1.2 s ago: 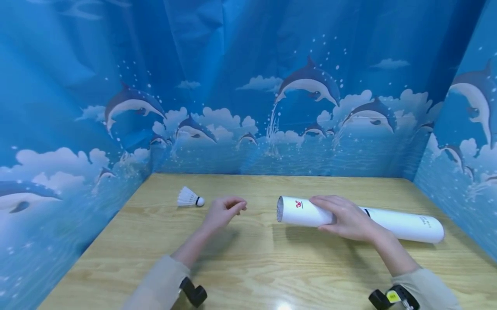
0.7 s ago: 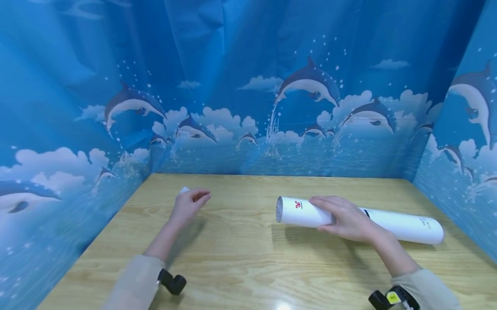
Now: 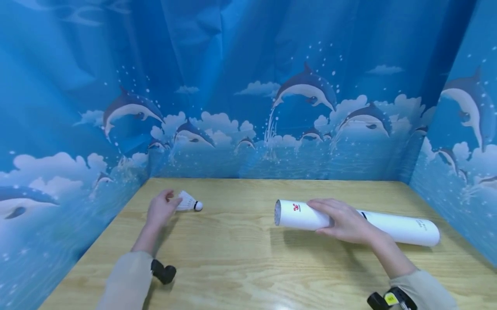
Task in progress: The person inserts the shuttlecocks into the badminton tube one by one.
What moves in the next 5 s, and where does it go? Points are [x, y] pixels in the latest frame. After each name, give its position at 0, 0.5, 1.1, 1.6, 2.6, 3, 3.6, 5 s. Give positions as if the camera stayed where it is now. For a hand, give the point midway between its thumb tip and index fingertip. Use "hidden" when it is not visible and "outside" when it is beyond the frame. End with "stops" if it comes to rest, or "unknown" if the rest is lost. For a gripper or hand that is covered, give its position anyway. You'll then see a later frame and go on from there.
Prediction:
white shuttlecock: [189, 203] [189, 203] [192, 201] [204, 199] [248, 206] [263, 209] [276, 208] [279, 205]
left hand: [175, 195] [179, 199] [182, 200] [195, 197] [237, 205] [251, 208] [266, 207] [277, 212]

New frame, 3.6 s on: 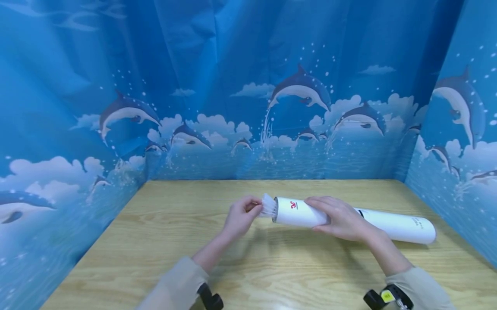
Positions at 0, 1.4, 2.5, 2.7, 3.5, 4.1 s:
left hand: [262, 207] [273, 212] [277, 215] [277, 215] [272, 215] [240, 209]

